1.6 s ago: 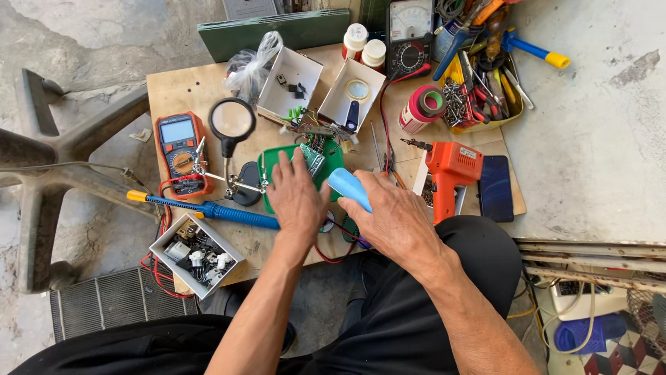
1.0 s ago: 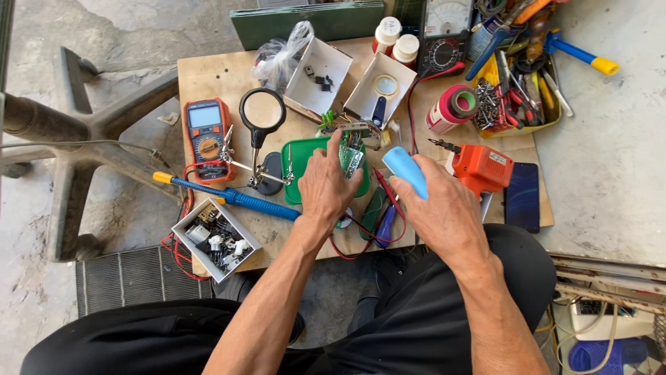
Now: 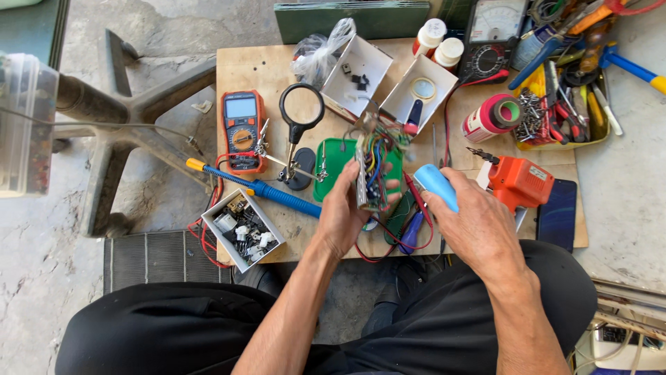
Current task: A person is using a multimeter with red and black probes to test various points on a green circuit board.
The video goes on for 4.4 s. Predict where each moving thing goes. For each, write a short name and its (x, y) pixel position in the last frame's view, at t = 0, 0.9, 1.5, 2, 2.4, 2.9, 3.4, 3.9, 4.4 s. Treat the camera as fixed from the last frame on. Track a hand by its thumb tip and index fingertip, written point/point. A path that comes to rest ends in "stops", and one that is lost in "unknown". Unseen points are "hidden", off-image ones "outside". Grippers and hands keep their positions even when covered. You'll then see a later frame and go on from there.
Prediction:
green circuit board with colored wires: (371, 179) (369, 210) (369, 211) (358, 215) stops
light blue and white flashlight: (438, 189) (432, 198) (429, 199) (429, 200) (438, 187) stops
left hand: (357, 170)/(370, 156) (379, 220)/(362, 183) (381, 223)/(363, 184) (352, 216)/(363, 189) (338, 202)/(364, 197) (335, 201)/(364, 200) (338, 201)/(367, 199) stops
right hand: (429, 199)/(441, 177) (422, 211)/(435, 189) (418, 212)/(431, 190) (418, 213)/(431, 191) (427, 199)/(441, 174) (430, 202)/(444, 179) (429, 204)/(442, 179) stops

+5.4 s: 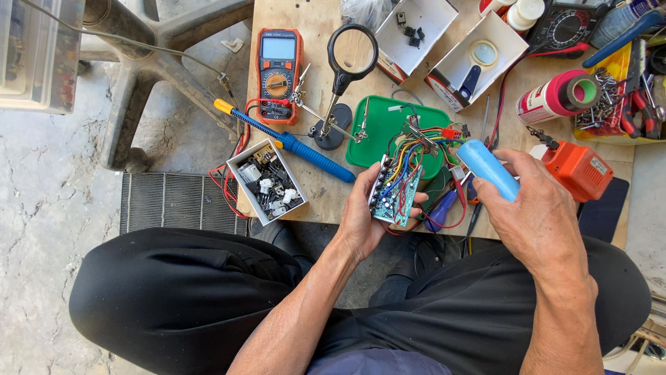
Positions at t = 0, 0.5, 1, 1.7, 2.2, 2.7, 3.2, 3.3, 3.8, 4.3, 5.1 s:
green circuit board with colored wires: (395, 192) (397, 193) (400, 193) (398, 189) (379, 183) (380, 186) (370, 185) (371, 187) (381, 193) stops
light blue and white flashlight: (488, 171) (488, 171) (489, 181) (506, 188) (500, 170) (477, 167) (443, 150) (443, 151) (500, 181) (494, 177) (507, 212)
left hand: (379, 169)/(416, 179) (380, 170)/(415, 175) (419, 189)/(413, 175) (404, 184)/(402, 172) (385, 171)/(374, 153) (372, 168)/(363, 147) (360, 172)/(352, 150) (373, 177)/(354, 149) (371, 182)/(368, 153) (369, 183)/(369, 153) (387, 194)/(377, 158)
right hand: (483, 188)/(495, 164) (482, 188)/(495, 163) (480, 195)/(494, 171) (522, 184)/(500, 150) (514, 187)/(504, 161) (475, 166)/(507, 147) (426, 158)/(450, 151) (424, 158)/(446, 150) (503, 173)/(495, 177) (485, 180)/(464, 176) (453, 209)/(498, 183)

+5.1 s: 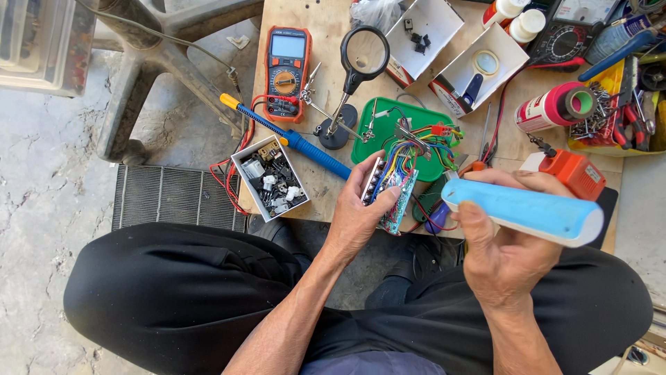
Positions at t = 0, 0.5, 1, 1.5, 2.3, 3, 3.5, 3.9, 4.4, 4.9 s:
light blue and white flashlight: (520, 210) (487, 207) (486, 209) (475, 211) (477, 208) (477, 210) (476, 212) (469, 216) stops
right hand: (468, 207)/(511, 183) (441, 201)/(455, 182) (441, 204)/(455, 185) (434, 206)/(449, 186) (437, 205)/(457, 183) (435, 207)/(444, 193) (436, 208)/(440, 195) (431, 212)/(464, 188) (429, 210)/(452, 187) (428, 208)/(447, 190)

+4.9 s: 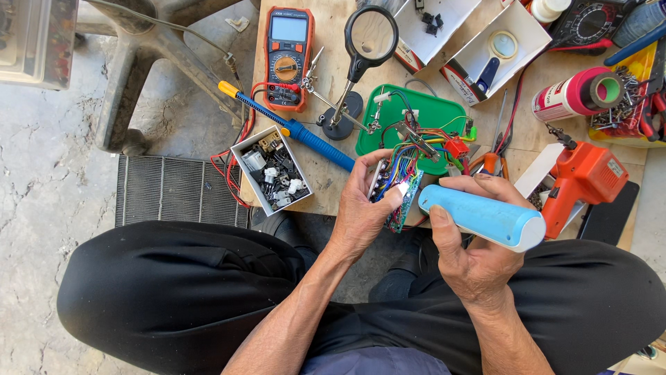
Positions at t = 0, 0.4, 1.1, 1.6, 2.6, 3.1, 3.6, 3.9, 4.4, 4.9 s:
green circuit board with colored wires: (399, 195) (397, 195) (398, 199) (400, 200) (398, 199) (398, 205) stops
light blue and white flashlight: (482, 217) (481, 214) (483, 222) (475, 219) (499, 210) (497, 211) (488, 210) (481, 211) stops
left hand: (402, 193)/(393, 159) (402, 190)/(392, 157) (398, 191)/(394, 156) (397, 194)/(401, 159) (396, 192)/(396, 161) (411, 195)/(395, 171) (406, 193)/(392, 183) (402, 191)/(394, 177) (401, 187)/(389, 174) (402, 186)/(389, 173)
right hand: (437, 209)/(458, 190) (437, 210)/(479, 184) (441, 217)/(486, 190) (434, 213)/(473, 187) (455, 200)/(472, 189) (453, 203)/(463, 194) (447, 204)/(463, 196) (441, 207)/(461, 196) (439, 209)/(454, 201) (441, 210)/(459, 201)

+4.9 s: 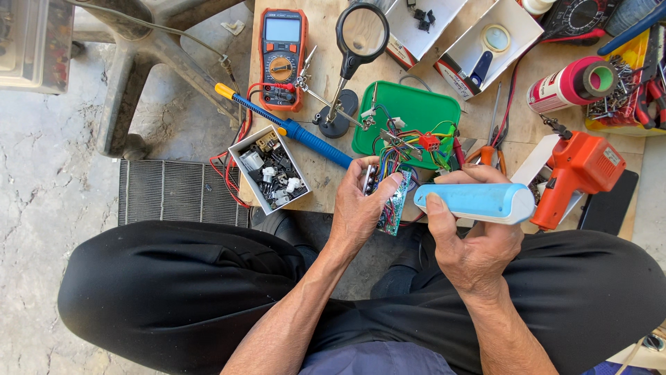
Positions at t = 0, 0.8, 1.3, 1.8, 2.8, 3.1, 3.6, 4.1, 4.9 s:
light blue and white flashlight: (475, 201) (478, 206) (474, 210) (477, 211) (475, 210) (473, 209) (477, 209) (479, 210) (483, 212)
right hand: (434, 200)/(452, 191) (437, 200)/(474, 179) (433, 202)/(470, 181) (435, 204)/(468, 184) (436, 200)/(469, 182) (432, 201)/(465, 184) (435, 202)/(472, 183) (438, 202)/(472, 184) (441, 203)/(467, 187)

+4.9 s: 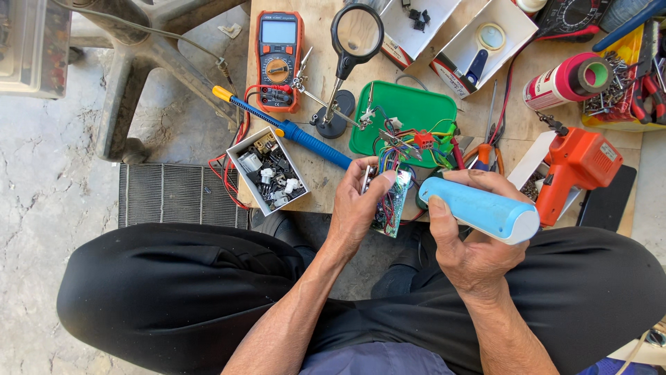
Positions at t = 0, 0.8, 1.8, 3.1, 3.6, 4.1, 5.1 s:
green circuit board with colored wires: (388, 201) (388, 199) (386, 202) (376, 191) (378, 191) (407, 154) (441, 123)
light blue and white flashlight: (479, 208) (477, 205) (478, 210) (462, 223) (462, 223) (480, 210) (526, 163)
left hand: (390, 180)/(386, 168) (372, 168)/(384, 167) (371, 171)/(390, 171) (362, 163)/(370, 158) (364, 163)/(371, 157) (408, 131)/(410, 113) (504, 207)/(513, 160)
right hand: (437, 200)/(462, 183) (436, 199)/(471, 179) (436, 206)/(463, 190) (424, 219)/(457, 207) (421, 217)/(457, 206) (445, 210)/(478, 194) (514, 167)/(522, 153)

